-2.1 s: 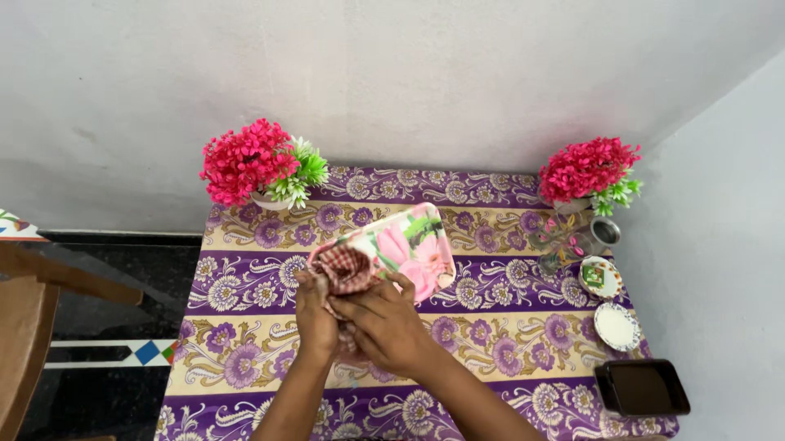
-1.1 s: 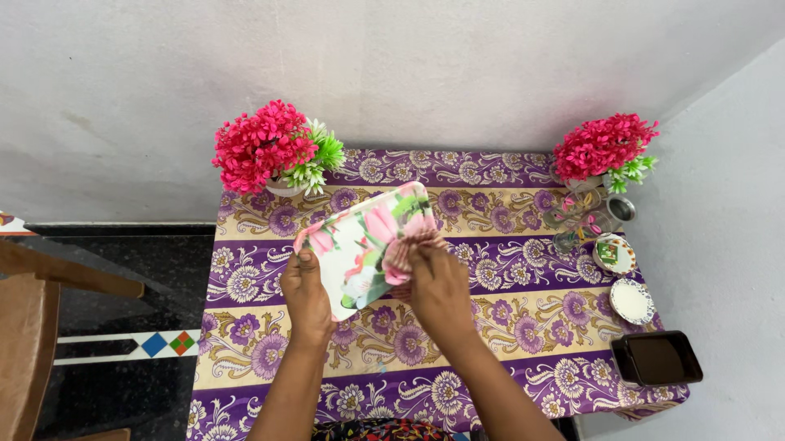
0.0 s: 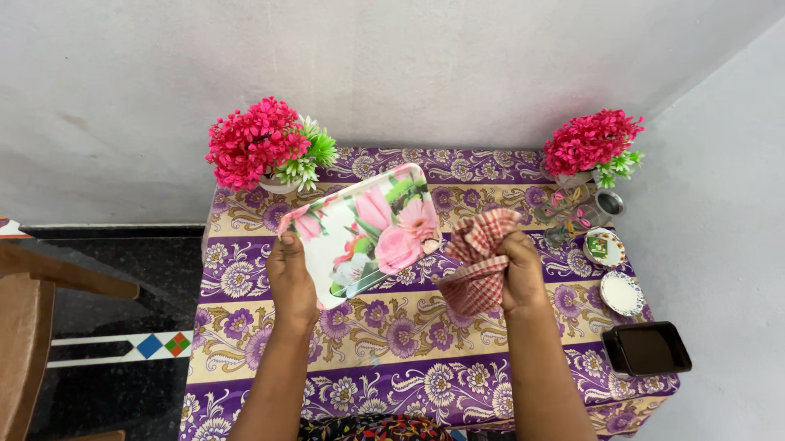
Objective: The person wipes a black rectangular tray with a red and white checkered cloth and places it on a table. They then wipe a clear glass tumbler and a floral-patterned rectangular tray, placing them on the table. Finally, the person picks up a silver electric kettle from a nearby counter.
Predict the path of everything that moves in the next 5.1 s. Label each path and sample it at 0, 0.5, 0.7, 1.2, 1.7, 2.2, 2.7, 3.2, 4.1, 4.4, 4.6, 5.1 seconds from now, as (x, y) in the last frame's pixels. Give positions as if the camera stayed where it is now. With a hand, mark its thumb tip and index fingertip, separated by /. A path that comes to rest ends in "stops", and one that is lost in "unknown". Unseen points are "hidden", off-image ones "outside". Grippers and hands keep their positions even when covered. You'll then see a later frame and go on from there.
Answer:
floral rectangular tray: (361, 234) (367, 236) (363, 239) (355, 226) (363, 243) (362, 232) (356, 227) (361, 234) (383, 239) (366, 247) (359, 250) (357, 227)
red and white checkered cloth: (477, 263) (429, 283) (403, 284) (338, 276) (401, 261) (383, 266) (383, 281) (342, 229) (336, 245) (387, 305) (383, 307) (349, 297)
left hand: (285, 236)/(307, 221) (290, 240)/(316, 229) (293, 243)/(317, 249) (276, 240)/(303, 220) (301, 240)/(324, 235) (290, 243)/(318, 233) (285, 244)/(318, 226) (282, 244)/(317, 222) (300, 243)/(339, 234) (304, 244)/(327, 259) (299, 248)/(328, 245) (282, 246)/(308, 227)
right hand: (494, 249)/(488, 231) (480, 229)/(481, 214) (416, 243)/(417, 217) (357, 294)/(340, 275) (417, 238)/(411, 201) (392, 283)/(388, 261) (384, 246)/(387, 219) (343, 266)/(335, 232) (339, 304)/(334, 252) (379, 257)/(400, 205) (377, 272)/(408, 225) (351, 318)/(346, 297)

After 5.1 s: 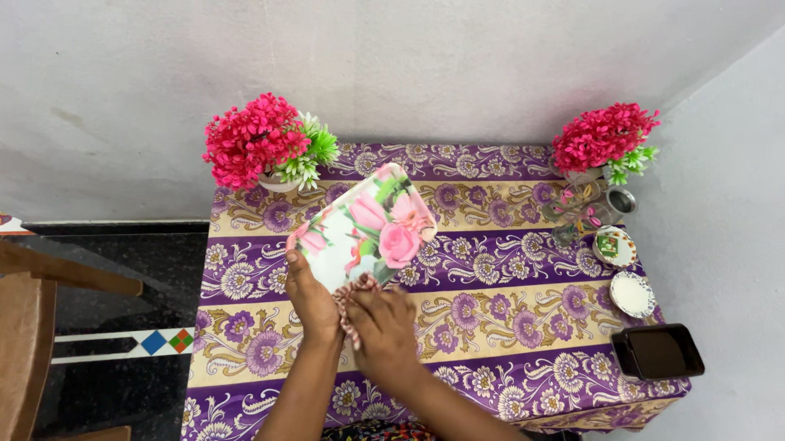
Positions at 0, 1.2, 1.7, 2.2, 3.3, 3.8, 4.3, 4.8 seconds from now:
floral rectangular tray: (363, 230) (394, 230) (415, 245) (424, 237) (424, 261) (414, 258) (398, 246) (378, 228)
red and white checkered cloth: (356, 303) (407, 260) (440, 307) (457, 297) (476, 285) (457, 282) (439, 291) (393, 294)
left hand: (286, 252)/(312, 231) (333, 263)/(354, 243) (353, 257)/(371, 238) (365, 249)/(377, 231) (394, 253)/(401, 245) (366, 256)/(372, 246) (342, 265)/(347, 249) (329, 277)/(327, 257)
right hand: (358, 324)/(352, 303) (381, 315)/(396, 250) (414, 253)/(403, 226) (458, 257)/(457, 247) (439, 218)/(440, 210) (459, 208)/(452, 200) (454, 229)/(442, 231) (402, 269)/(388, 258)

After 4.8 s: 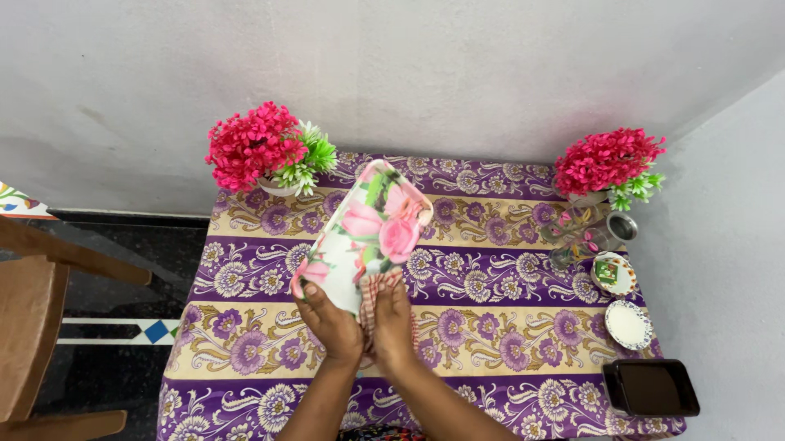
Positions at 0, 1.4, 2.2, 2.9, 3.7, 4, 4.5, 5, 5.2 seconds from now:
floral rectangular tray: (364, 240) (309, 234) (315, 270) (343, 258) (378, 298) (366, 302) (390, 266) (455, 276) (453, 270)
red and white checkered cloth: (374, 306) (359, 318) (396, 330) (398, 309) (403, 309) (388, 265) (437, 332) (480, 321) (508, 288)
left hand: (310, 284)/(313, 264) (285, 264)/(307, 257) (275, 257)/(306, 241) (286, 257)/(332, 252) (367, 299)/(362, 258) (370, 303)/(374, 277) (376, 280)/(367, 249) (419, 286)/(419, 281) (431, 284)/(427, 274)
right hand: (386, 282)/(373, 270) (359, 302)/(349, 296) (418, 303)/(414, 272) (325, 327)/(326, 279) (351, 291)/(340, 276) (391, 260)/(377, 245) (461, 283)/(458, 276) (524, 228)/(519, 222) (535, 235)/(532, 219)

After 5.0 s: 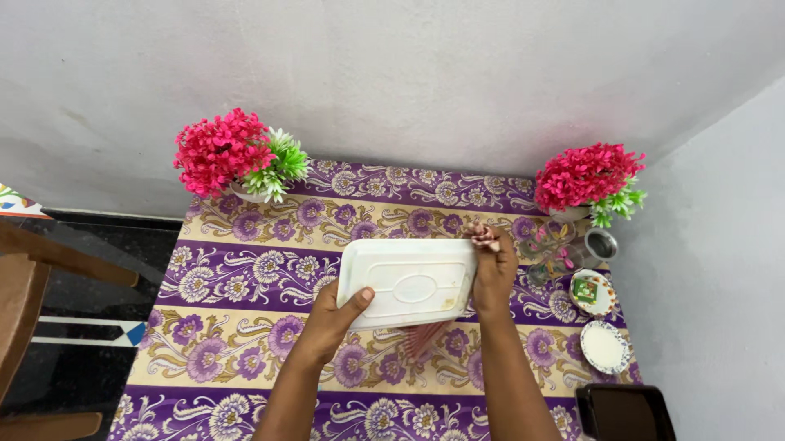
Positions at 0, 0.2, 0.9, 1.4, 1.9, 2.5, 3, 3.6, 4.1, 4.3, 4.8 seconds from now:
floral rectangular tray: (407, 283) (406, 277) (421, 283) (429, 292) (438, 296) (406, 252) (404, 255) (410, 276) (407, 268) (398, 282) (373, 300)
red and white checkered cloth: (429, 331) (462, 299) (435, 276) (454, 271) (476, 327) (453, 325) (442, 287) (451, 269) (403, 273) (435, 246) (432, 282)
left hand: (368, 291)/(373, 286) (380, 290)/(381, 280) (405, 310)/(396, 274) (427, 302)/(420, 270) (416, 300)/(407, 276) (377, 276)/(389, 268) (376, 281)/(385, 267) (360, 285)/(389, 264) (337, 285)/(378, 269) (340, 285)/(374, 271) (352, 290)/(368, 302)
right hand: (479, 238)/(475, 231) (492, 245)/(490, 229) (434, 275)/(431, 259) (454, 277)/(448, 267) (493, 265)/(492, 259) (416, 333)/(409, 326) (457, 289)/(442, 280) (460, 253)/(456, 222) (405, 322)/(396, 285) (436, 270)/(440, 234) (375, 270)/(366, 262)

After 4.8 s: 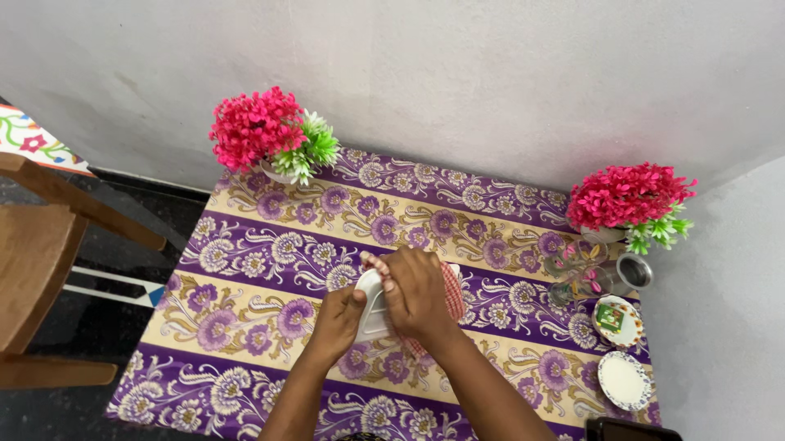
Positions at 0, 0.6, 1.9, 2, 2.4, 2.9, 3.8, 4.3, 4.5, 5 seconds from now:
floral rectangular tray: (383, 304) (349, 269) (291, 255) (286, 257) (286, 240) (287, 247) (297, 256) (301, 251) (288, 257) (308, 269)
red and white checkered cloth: (445, 296) (406, 287) (332, 251) (343, 249) (316, 282) (356, 282) (343, 312) (319, 300) (353, 323) (358, 319)
left hand: (362, 292)/(378, 305) (282, 259)/(315, 262) (219, 251)/(276, 235) (214, 251)/(269, 233) (199, 248)/(268, 223) (206, 243)/(264, 220) (224, 244)/(278, 224) (223, 237)/(259, 222) (214, 239)/(256, 223) (248, 246)/(285, 243)
right hand: (388, 276)/(380, 265) (432, 240)/(422, 230) (293, 280)/(327, 227) (308, 272)/(345, 219) (282, 308)/(297, 277) (351, 246)/(354, 224) (321, 256)/(317, 224) (285, 311)/(278, 299) (340, 293)/(345, 280) (369, 268)/(371, 260)

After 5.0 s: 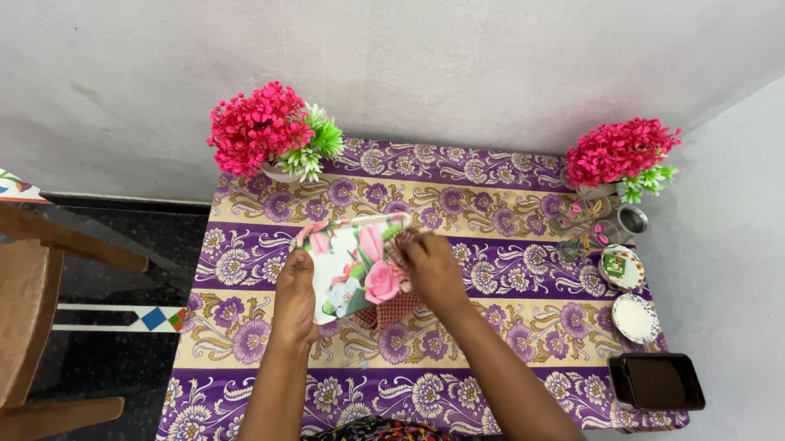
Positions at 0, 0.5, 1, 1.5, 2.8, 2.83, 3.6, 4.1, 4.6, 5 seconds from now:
floral rectangular tray: (356, 266) (382, 262) (361, 286) (366, 267) (493, 273) (494, 271) (495, 194) (510, 186) stops
red and white checkered cloth: (395, 306) (347, 319) (389, 332) (401, 352) (442, 343) stops
clear glass tumbler: (580, 212) (580, 212) (580, 212) (580, 212) (580, 212) (580, 212) (580, 212) (580, 212) (579, 212) (529, 178)
left hand: (297, 253)/(322, 244) (306, 259)/(346, 251) (329, 272)/(341, 264) (317, 261)/(332, 250) (438, 305)/(418, 276) stops
right hand: (408, 254)/(410, 246) (340, 303)/(340, 286) (413, 255)/(413, 232) (446, 311)/(448, 287) (526, 294)/(524, 288) (528, 292)/(524, 287) (531, 207)/(531, 205) (517, 224)/(539, 205) (574, 221)/(589, 190) (526, 187)/(540, 155)

